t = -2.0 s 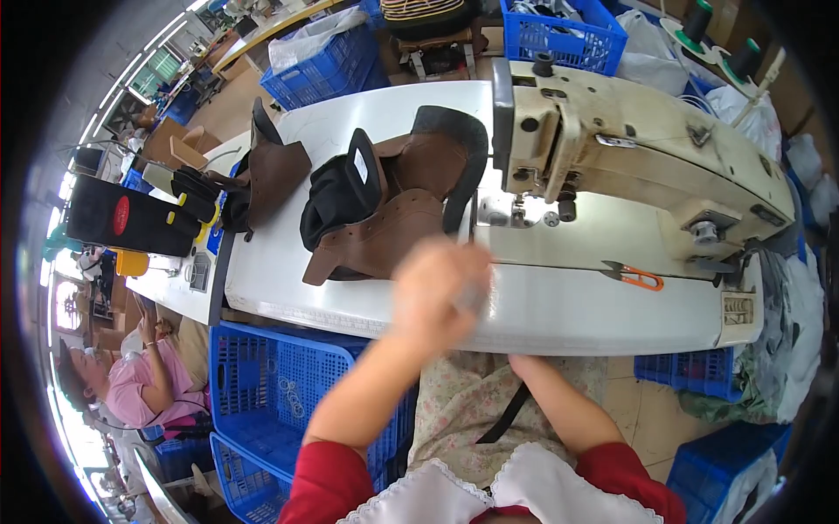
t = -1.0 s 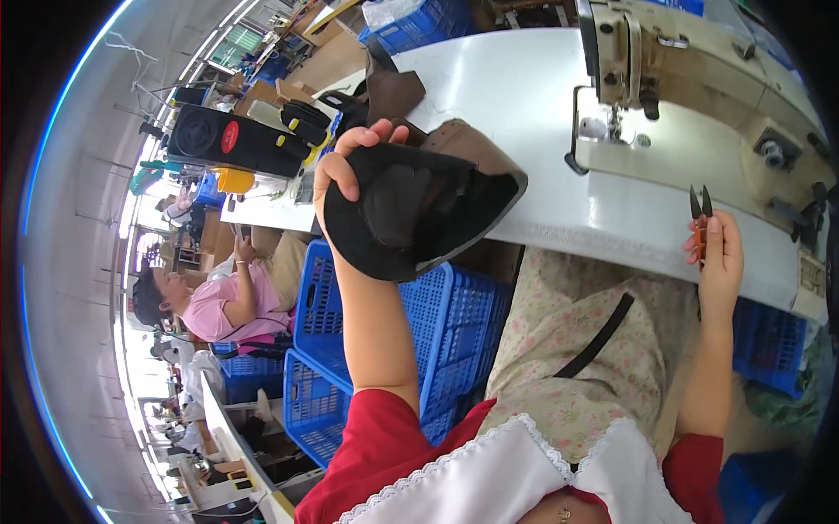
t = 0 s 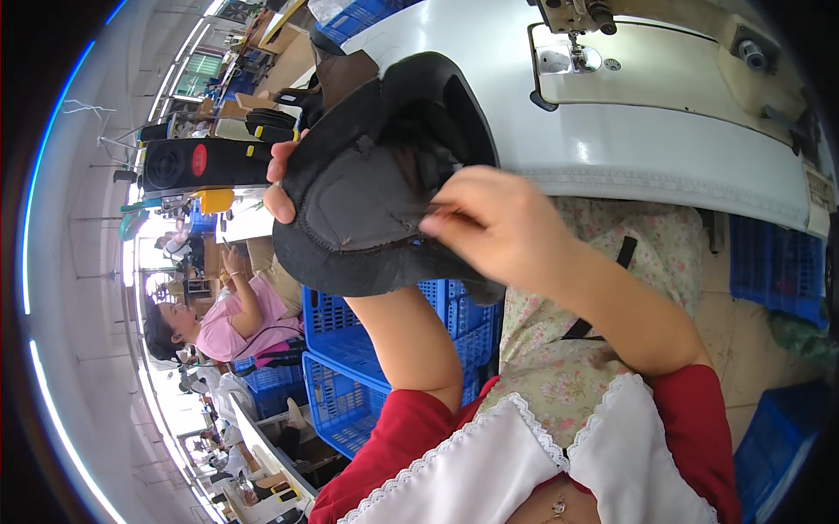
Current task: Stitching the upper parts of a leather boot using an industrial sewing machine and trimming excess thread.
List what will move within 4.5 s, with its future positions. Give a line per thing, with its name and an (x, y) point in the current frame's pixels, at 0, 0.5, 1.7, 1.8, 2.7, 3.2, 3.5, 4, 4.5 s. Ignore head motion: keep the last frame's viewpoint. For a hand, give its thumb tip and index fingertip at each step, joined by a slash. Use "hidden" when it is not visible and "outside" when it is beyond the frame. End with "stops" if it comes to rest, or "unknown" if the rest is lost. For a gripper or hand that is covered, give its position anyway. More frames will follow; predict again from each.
brown leather boot upper with black lining: (387, 177) (389, 185) (403, 182) (406, 181) (411, 181) stops
orange thread snips: (439, 210) (683, 127) (481, 189) (495, 206) (480, 215) (481, 231) (484, 231) (488, 239) (477, 240)
left hand: (274, 205)/(262, 200) (296, 184)/(276, 204) (280, 183)/(310, 208) (282, 182)/(312, 208) (287, 182)/(320, 210) stops
right hand: (428, 229)/(435, 213) (650, 124)/(654, 127) (507, 225)/(495, 193) (489, 233)/(485, 213) (496, 224)/(495, 214) (478, 249)/(474, 227) (479, 248)/(472, 227) (493, 264)/(493, 225) (481, 262)/(485, 226)

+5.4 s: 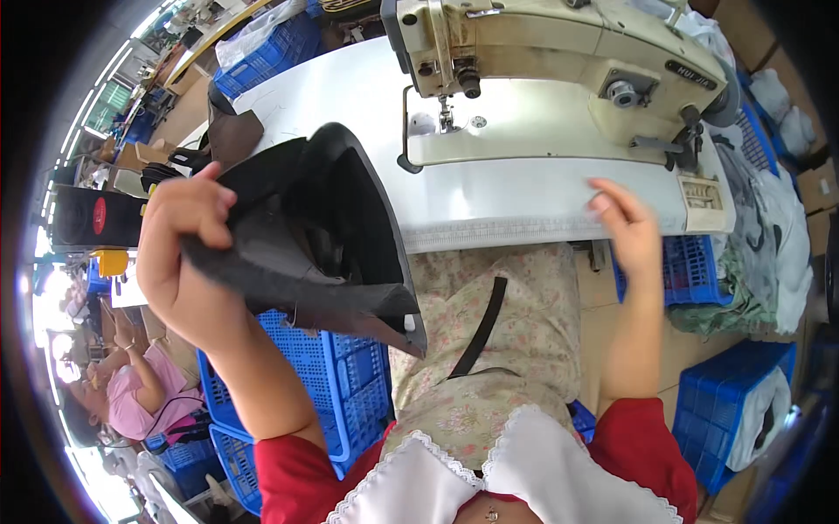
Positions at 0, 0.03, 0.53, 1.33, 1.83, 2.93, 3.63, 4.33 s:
brown leather boot upper with black lining: (315, 238) (326, 237) (381, 229) (371, 246) (379, 240) (395, 217) (385, 208) (392, 220)
orange thread snips: (624, 190) (628, 189) (667, 172) (705, 194) stops
left hand: (228, 221)/(223, 233) (235, 211)/(233, 219) (266, 182)/(282, 165) (289, 181)/(305, 165) (307, 165)/(325, 157) (370, 120)/(362, 114) (335, 114)/(332, 110) (368, 141)/(353, 145)
right hand: (596, 205)/(590, 189) (618, 188)/(616, 175) (670, 181)/(669, 168) (604, 204)/(601, 175) (436, 227)/(428, 193) (447, 193)/(455, 178) (550, 276)/(556, 273) (431, 191)/(438, 180)

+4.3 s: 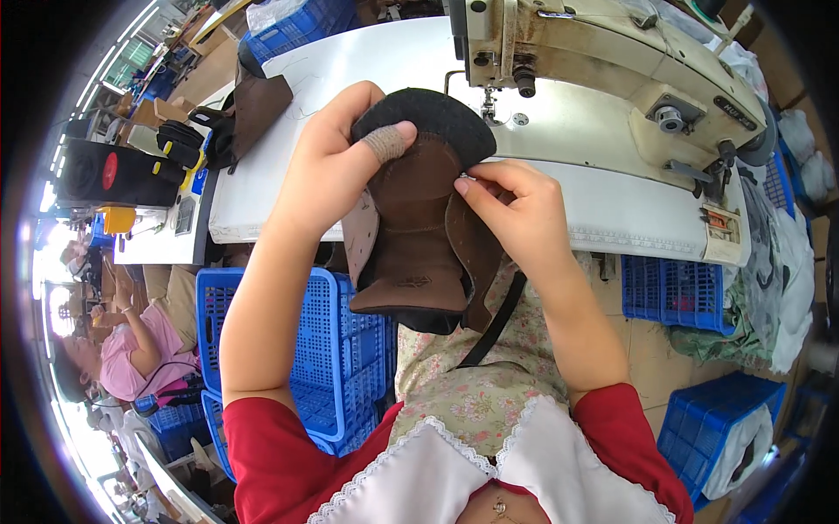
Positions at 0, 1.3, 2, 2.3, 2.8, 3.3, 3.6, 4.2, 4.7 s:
brown leather boot upper with black lining: (422, 212) (437, 212) (438, 215) (437, 218) (450, 230) (386, 268) (388, 218) (382, 174) (394, 158)
left hand: (409, 129)/(391, 130) (390, 111)/(380, 116) (405, 116)/(391, 91) (406, 132)/(404, 97) (395, 152)/(402, 149) (372, 153)/(375, 152) (424, 118)/(430, 115) (416, 226)/(417, 183) (424, 209)/(432, 164)
right hand: (463, 186)/(470, 175) (539, 222)/(543, 228) (504, 251)/(525, 259) (495, 263)/(511, 269) (488, 265)/(524, 248) (406, 233)/(416, 235) (425, 172)/(425, 178) (420, 152)/(425, 151) (439, 145)/(463, 142)

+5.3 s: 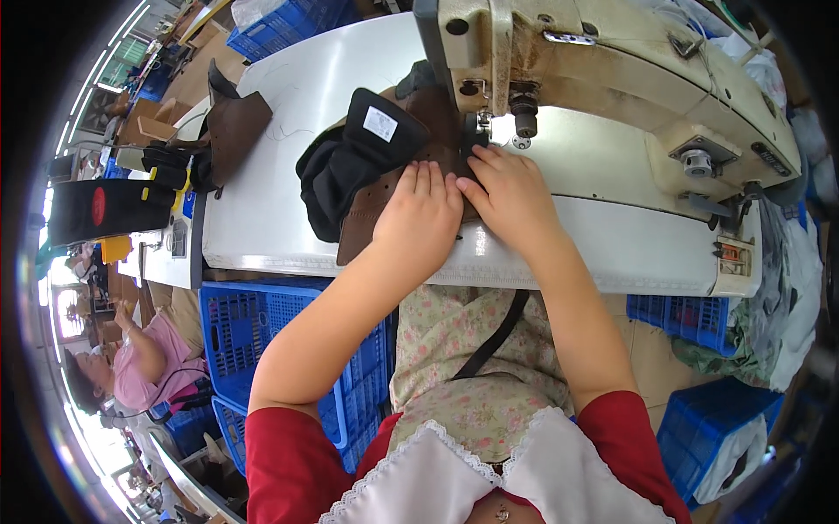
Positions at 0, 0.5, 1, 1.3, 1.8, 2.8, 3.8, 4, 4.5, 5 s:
brown leather boot upper with black lining: (389, 164) (409, 161) (411, 160) (412, 163) (417, 165) (417, 199) (426, 199) stops
left hand: (438, 212)/(445, 174) (450, 211)/(465, 177) (450, 215)/(467, 180) (453, 215)/(469, 181) (477, 267)/(502, 230) (452, 131)/(459, 95) (463, 123)/(461, 101) (466, 122)/(466, 98) stops
right hand: (463, 182)/(475, 160) (484, 186)/(499, 161) (487, 187)/(505, 159) (490, 188)/(499, 162) (499, 193)/(485, 169) (493, 195)/(477, 170) (498, 191)/(490, 169) stops

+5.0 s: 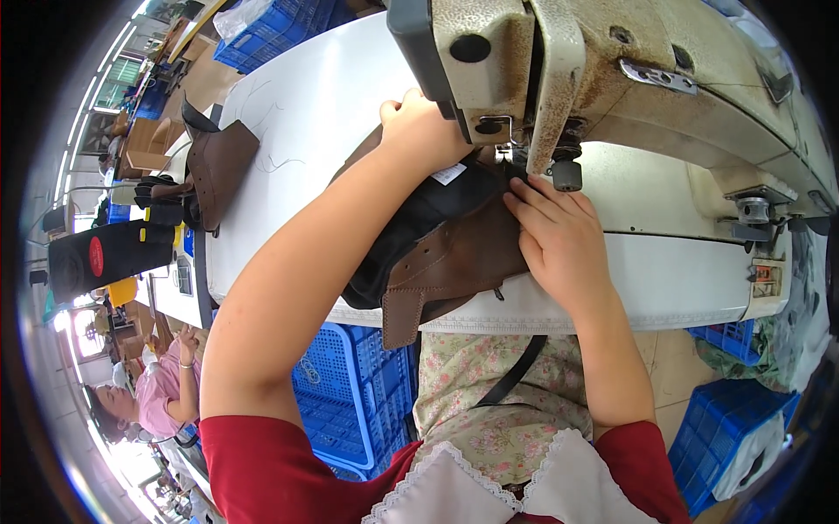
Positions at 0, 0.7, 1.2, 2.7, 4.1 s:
brown leather boot upper with black lining: (443, 236) (433, 235) (430, 196) stops
left hand: (481, 133)/(481, 104) (481, 169)/(492, 138) (501, 308)/(510, 264) (477, 268)/(501, 232) (497, 268)/(513, 232)
right hand: (527, 226)/(515, 201) (521, 227)/(511, 206) (537, 200)/(518, 188) (545, 214)/(514, 201) (551, 209)/(527, 196)

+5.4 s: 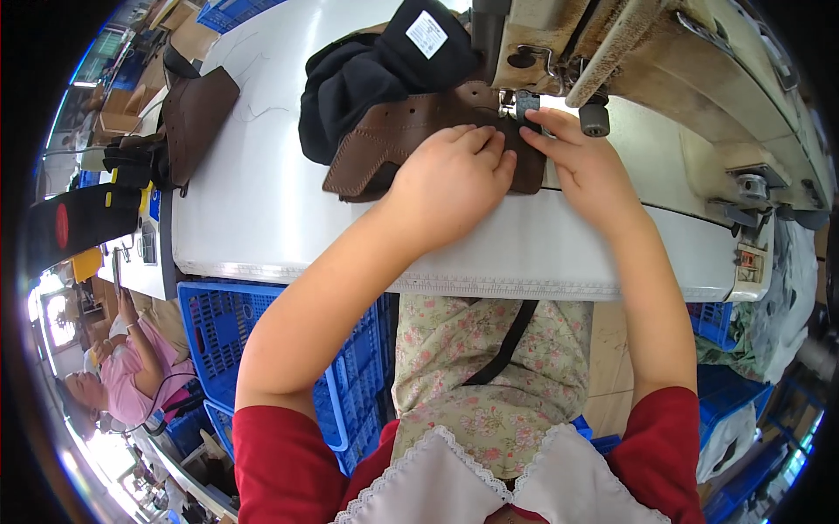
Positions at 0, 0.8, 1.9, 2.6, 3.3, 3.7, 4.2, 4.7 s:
brown leather boot upper with black lining: (413, 111) (411, 97) (412, 74) (415, 77) (429, 69) (434, 63) (441, 55) (438, 53)
left hand: (483, 182)/(506, 151) (467, 170)/(496, 137) (439, 139)/(483, 118) (488, 162)/(500, 138) (481, 148)/(491, 128) (472, 142)/(490, 124) (467, 131)/(486, 114) (470, 130)/(488, 116)
right hand: (559, 155)/(527, 136) (549, 135)/(523, 121) (539, 136)/(518, 121) (550, 137)/(516, 121) (551, 134)/(518, 118) (551, 132)/(518, 114) stops

